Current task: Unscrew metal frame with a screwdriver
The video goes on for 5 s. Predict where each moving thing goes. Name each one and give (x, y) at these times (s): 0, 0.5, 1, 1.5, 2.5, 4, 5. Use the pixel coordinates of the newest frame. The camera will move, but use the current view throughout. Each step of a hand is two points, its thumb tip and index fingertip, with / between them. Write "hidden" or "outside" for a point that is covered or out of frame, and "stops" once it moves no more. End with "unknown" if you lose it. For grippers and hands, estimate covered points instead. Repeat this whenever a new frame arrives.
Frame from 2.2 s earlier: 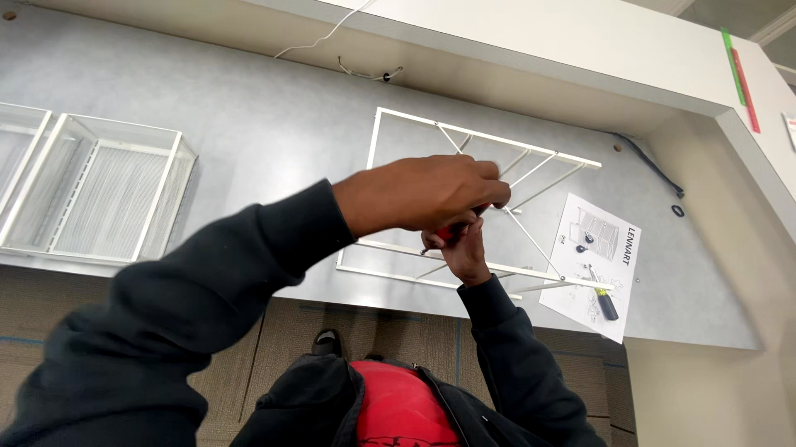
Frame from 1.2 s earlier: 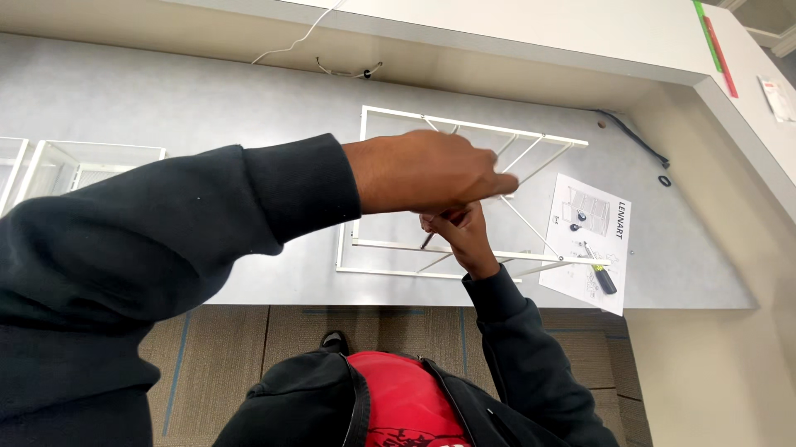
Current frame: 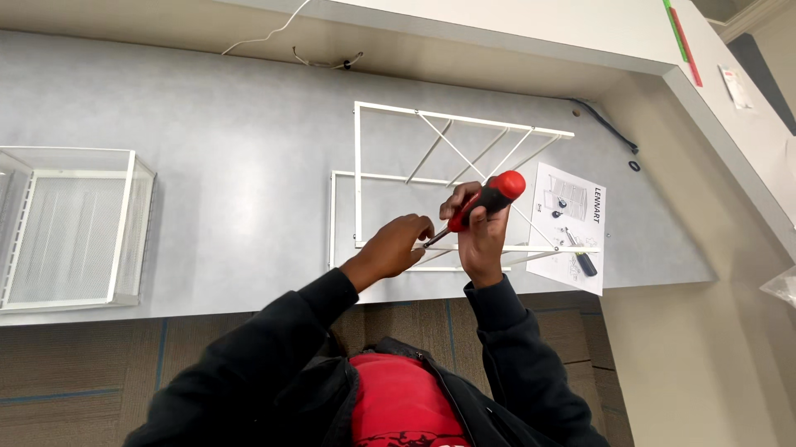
red and black screwdriver: (475, 209) (474, 207) (459, 209) (480, 205) (417, 214) (448, 201) (450, 199)
left hand: (422, 253)/(429, 237) (428, 252)/(432, 242) (434, 253)/(429, 248) (435, 258)/(428, 254) (409, 259)/(394, 257) (421, 251)/(408, 238) (422, 250)/(411, 243)
right hand: (483, 207)/(481, 180) (510, 203)/(463, 189) (485, 218)/(462, 171) (480, 204)/(474, 174) (437, 198)/(401, 215) (466, 195)/(438, 168) (453, 201)/(439, 173)

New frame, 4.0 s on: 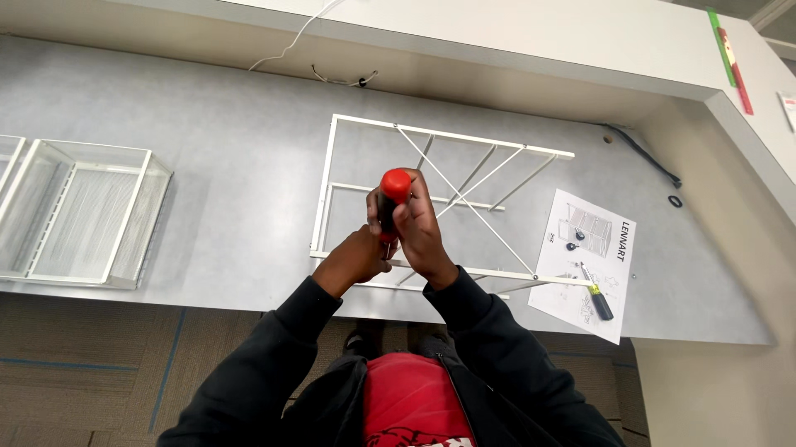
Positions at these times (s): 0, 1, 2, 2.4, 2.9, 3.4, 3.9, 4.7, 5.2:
red and black screwdriver: (391, 214) (396, 212) (461, 224) (627, 262) (697, 362) (691, 380) (691, 284) (602, 234) (566, 259)
left hand: (393, 268)/(384, 253) (394, 266)/(385, 258) (384, 266)/(382, 262) (461, 288)/(460, 280) (549, 332)/(549, 336) (554, 296)/(541, 280) (604, 318)/(602, 318) (604, 232)/(645, 216) (597, 238)/(612, 245)
right hand: (403, 208)/(388, 179) (393, 214)/(391, 185) (481, 219)/(470, 199) (662, 249)/(635, 244) (690, 341)/(685, 352) (673, 361)/(677, 371) (690, 271)/(681, 278) (573, 237)/(559, 220) (510, 266)/(511, 263)

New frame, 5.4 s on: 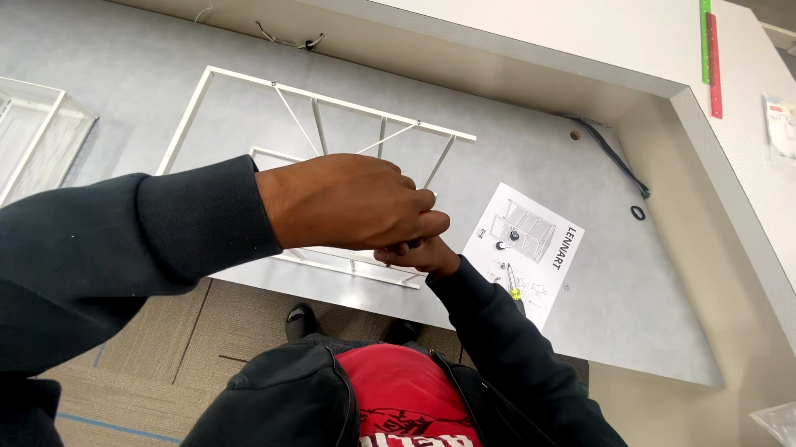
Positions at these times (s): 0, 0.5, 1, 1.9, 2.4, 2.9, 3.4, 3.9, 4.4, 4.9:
red and black screwdriver: (405, 246) hidden hidden (385, 257) (385, 259) (393, 221) (399, 223) (403, 217) (394, 221) (395, 215)
left hand: (397, 224)/(395, 224) (376, 231)/(399, 232) (368, 216)/(403, 239) (374, 215)/(420, 223) (415, 227)/(425, 198) (397, 170)/(396, 145) (376, 265)/(380, 258) (380, 263)/(379, 255) stops
right hand: (378, 255)/(394, 253) (378, 260)/(376, 221) (382, 255)/(375, 227) (374, 243)/(372, 227) (374, 244)/(371, 230) (361, 245)/(374, 216) (388, 246)/(391, 205) (397, 237)/(405, 196) (422, 223)/(379, 203) (415, 233)/(388, 191)

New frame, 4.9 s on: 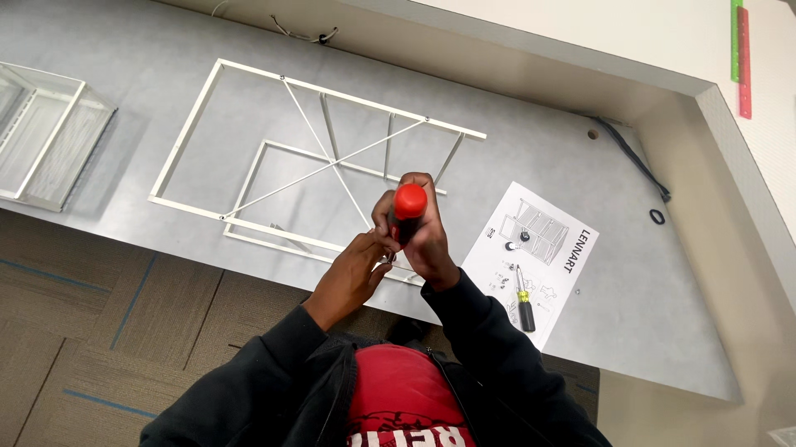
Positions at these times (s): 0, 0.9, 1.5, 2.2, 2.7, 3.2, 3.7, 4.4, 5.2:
red and black screwdriver: (405, 217) (410, 216) (407, 240) (385, 222) (393, 217) (532, 243) (616, 374) (554, 391) (453, 142)
left hand: (393, 268)/(394, 258) (396, 268)/(393, 254) (397, 266)/(390, 250) (396, 271)/(386, 260) (394, 270)/(387, 260) (429, 275)/(424, 266) (481, 332)/(482, 337) (481, 319)/(486, 309) (328, 255)/(328, 243)
right hand: (425, 236)/(399, 192) (441, 213)/(389, 204) (387, 270)/(387, 222) (398, 240)/(375, 201) (420, 213)/(370, 213) (584, 231)/(544, 234) (670, 399)/(644, 372) (598, 398)/(576, 380) (425, 105)/(433, 145)

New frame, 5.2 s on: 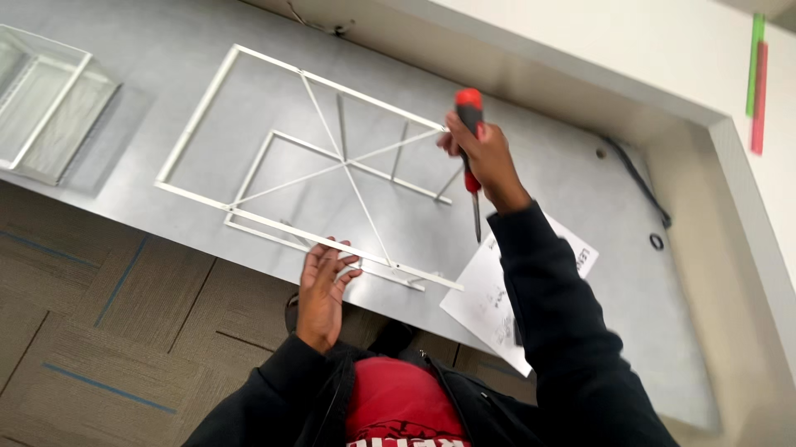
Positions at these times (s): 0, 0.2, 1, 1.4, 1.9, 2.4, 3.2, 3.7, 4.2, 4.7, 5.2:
red and black screwdriver: (471, 151) (411, 102) (426, 173) (392, 263) (359, 257) (370, 270) (246, 151) (244, 149) (250, 154) (240, 149) (227, 140)
white metal frame with cross brace: (336, 170) (337, 172) (345, 135) (366, 159) (376, 152) (357, 152) (354, 145) stops
left hand: (334, 253)/(333, 241) (349, 261)/(337, 240) (267, 139)/(268, 116) (319, 81)/(336, 73) (368, 71)/(382, 70) (271, 172)/(279, 171) (227, 166)/(250, 169) (229, 167)/(250, 170) (190, 142)/(217, 123) (188, 133)/(218, 130) (174, 134)/(214, 131)
right hand: (448, 111)/(451, 152) (372, 79)/(399, 113) (416, 131)/(416, 158) (374, 238)/(378, 244) (349, 236)/(349, 243) (391, 252)/(380, 257) (224, 140)/(250, 140) (224, 137)/(248, 140) (259, 174)/(255, 160) (244, 156)/(250, 142) (223, 150)/(235, 128)

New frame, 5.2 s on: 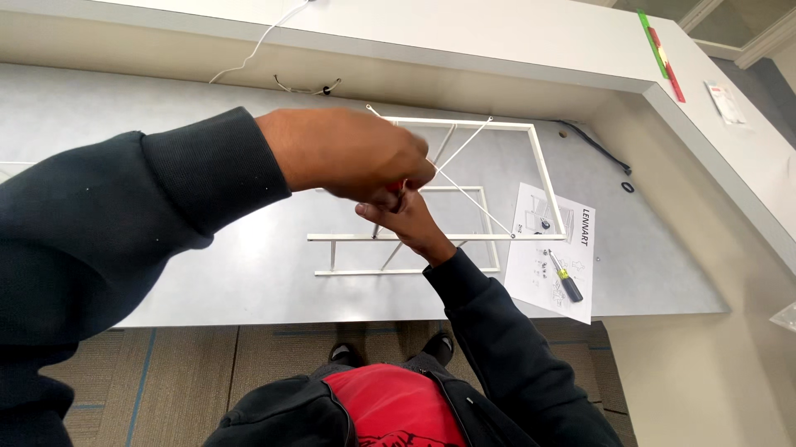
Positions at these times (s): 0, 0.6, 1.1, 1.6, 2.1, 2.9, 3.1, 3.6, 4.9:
red and black screwdriver: (389, 196) (384, 196) (380, 193) (377, 191) (390, 178) (406, 185) (464, 201) (499, 276) (547, 264)
left hand: (385, 198)/(406, 188) (366, 173)/(396, 180) (367, 175)/(383, 176) (363, 168)/(394, 147) (365, 244)/(373, 229) (376, 237)/(371, 235) (380, 236)/(381, 231) (478, 261)/(479, 259) (517, 283)/(517, 277)
right hand: (362, 210)/(362, 189) (361, 209)/(364, 190) (357, 201)/(368, 191) (358, 205)/(364, 191) (370, 190)/(382, 159) (426, 187)/(397, 173) (465, 201)/(452, 186) (486, 270)/(486, 252) (539, 273)/(544, 271)

